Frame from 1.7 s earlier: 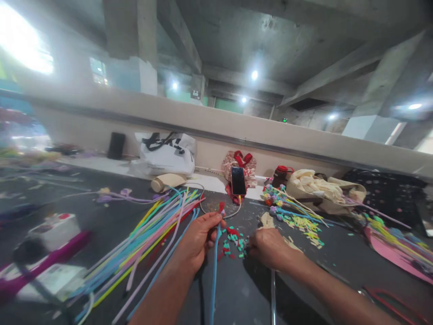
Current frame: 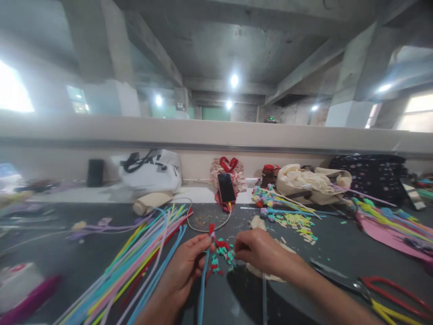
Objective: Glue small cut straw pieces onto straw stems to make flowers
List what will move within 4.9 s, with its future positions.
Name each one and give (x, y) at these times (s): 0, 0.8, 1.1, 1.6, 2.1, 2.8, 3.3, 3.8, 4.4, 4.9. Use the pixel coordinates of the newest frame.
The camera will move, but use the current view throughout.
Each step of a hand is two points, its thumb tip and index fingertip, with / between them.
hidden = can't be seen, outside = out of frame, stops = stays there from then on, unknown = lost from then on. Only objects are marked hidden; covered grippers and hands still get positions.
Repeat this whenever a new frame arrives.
blue stem with red flower tip: (204, 275) (227, 268) (234, 271) (228, 277) (229, 279) (230, 279) (226, 275) (232, 272) (229, 277) (221, 283)
right hand: (241, 254)/(237, 257) (240, 250)/(237, 251) (241, 243)/(242, 244) (239, 246)/(238, 248) (240, 240)/(241, 245) (241, 245)/(242, 249) (232, 269)/(233, 269) (231, 259)/(233, 263) (233, 264)/(232, 270) (234, 253)/(233, 250)

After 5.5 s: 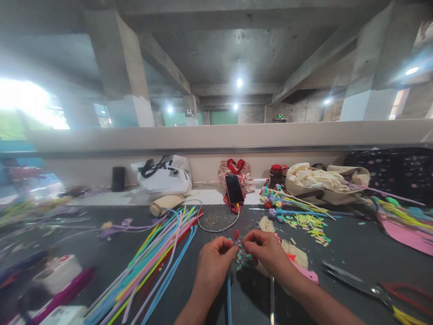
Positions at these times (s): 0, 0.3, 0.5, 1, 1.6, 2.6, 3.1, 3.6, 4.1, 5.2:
blue stem with red flower tip: (229, 279) (229, 279) (230, 279) (229, 275) (227, 266) (228, 256) (230, 256) (232, 256) (234, 256) (234, 261)
right hand: (245, 246)/(244, 250) (247, 244)/(244, 248) (241, 247)/(241, 250) (248, 244)/(247, 246) (245, 267)/(236, 262) (291, 217)/(290, 220) (309, 216)/(308, 212) (295, 223)/(294, 224) (307, 217)/(311, 224) (305, 221)/(310, 228)

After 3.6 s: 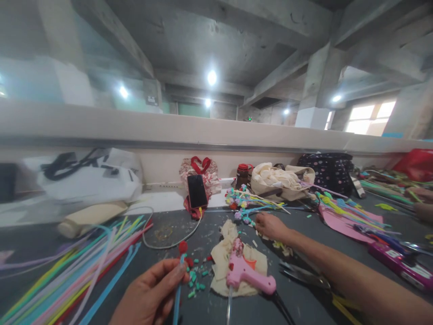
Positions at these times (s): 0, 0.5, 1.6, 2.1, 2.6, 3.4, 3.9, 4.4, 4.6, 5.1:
blue stem with red flower tip: (178, 291) (181, 290) (179, 299) (180, 300) (179, 300) (180, 300) (180, 303) (179, 303) (180, 301) (176, 313)
right hand: (258, 225)/(257, 226) (268, 218)/(272, 225) (267, 222)/(271, 229) (272, 222)/(274, 231) (288, 247)/(288, 251) (280, 235)/(280, 234) (274, 228)/(276, 234) (282, 244)/(281, 246) (279, 231)/(278, 236) (226, 263)/(225, 266)

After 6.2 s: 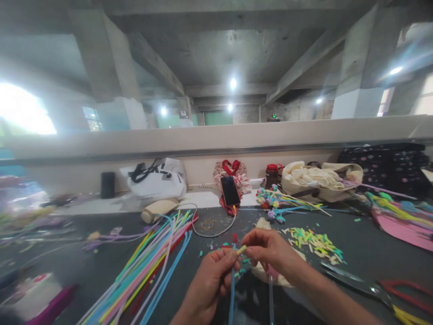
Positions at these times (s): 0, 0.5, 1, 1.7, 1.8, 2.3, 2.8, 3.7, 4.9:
small yellow cut straw piece: (241, 250) (241, 249) (233, 241) (231, 240) (232, 240) (235, 242) (239, 248) (238, 249) hidden
left hand: (238, 250)/(238, 267) (239, 251)/(239, 268) (230, 244)/(230, 257) (229, 242)/(229, 256) (228, 242)/(229, 257) (231, 244)/(230, 258) (236, 248)/(235, 262) (237, 250)/(241, 259) (241, 253)/(242, 269)
right hand: (246, 254)/(244, 249) (240, 264)/(240, 260) (251, 246)/(244, 248) (238, 259)/(239, 256) (236, 264)/(233, 257) (242, 251)/(240, 251) (242, 252)/(241, 252) (242, 245)/(244, 252) (244, 251)/(244, 255)

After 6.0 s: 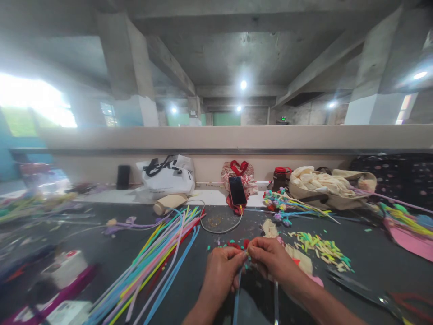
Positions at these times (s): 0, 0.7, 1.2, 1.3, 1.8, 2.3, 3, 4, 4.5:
blue stem with red flower tip: (239, 283) (239, 276) (240, 273) (241, 273) (239, 278) (240, 279) (238, 280) (238, 278) (234, 272)
small yellow cut straw piece: hidden (242, 236) (243, 236) (245, 237) (249, 242) (249, 241) hidden (245, 243) (237, 233)
left hand: (249, 250)/(246, 272) (243, 244)/(247, 250) (244, 243)/(247, 253) (245, 244)/(247, 254) (250, 249)/(249, 258) (250, 253)/(250, 259) (248, 252)/(250, 261) (245, 248)/(247, 258) (240, 240)/(241, 250)
right hand: (247, 248)/(252, 260) (250, 238)/(248, 247) (250, 240)/(249, 245) (253, 236)/(253, 246) (248, 244)/(251, 252) (251, 243)/(254, 252) (250, 245)/(253, 254) (246, 243)/(251, 257) (245, 246)/(247, 263)

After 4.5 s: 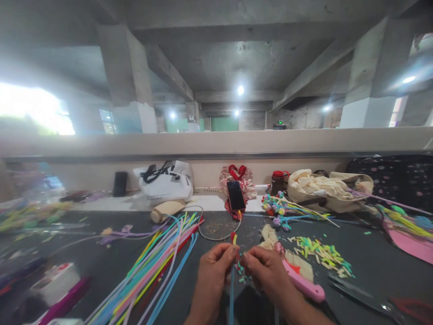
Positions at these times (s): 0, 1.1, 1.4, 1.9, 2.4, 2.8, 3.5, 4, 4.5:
blue stem with red flower tip: (232, 282) (244, 286) (243, 285) (244, 283) (242, 286) (240, 286) (239, 285) (235, 289) (236, 291)
small yellow cut straw piece: (235, 240) (239, 246) (237, 247) (240, 245) (235, 247) (238, 248) (241, 247) hidden hidden
left hand: (238, 248)/(239, 258) (243, 254)/(242, 259) (243, 254)/(243, 263) (246, 256)/(242, 252) (243, 253)/(241, 261) (246, 257)/(242, 259) (245, 255)/(242, 261) (244, 258)/(241, 267) (242, 263)/(243, 273)
right hand: (242, 254)/(245, 272) (245, 265)/(248, 277) (244, 265)/(247, 278) (246, 262)/(246, 272) (243, 267)/(245, 280) (244, 267)/(244, 279) (241, 263)/(241, 272) (245, 253)/(247, 260) (246, 257)/(247, 264)

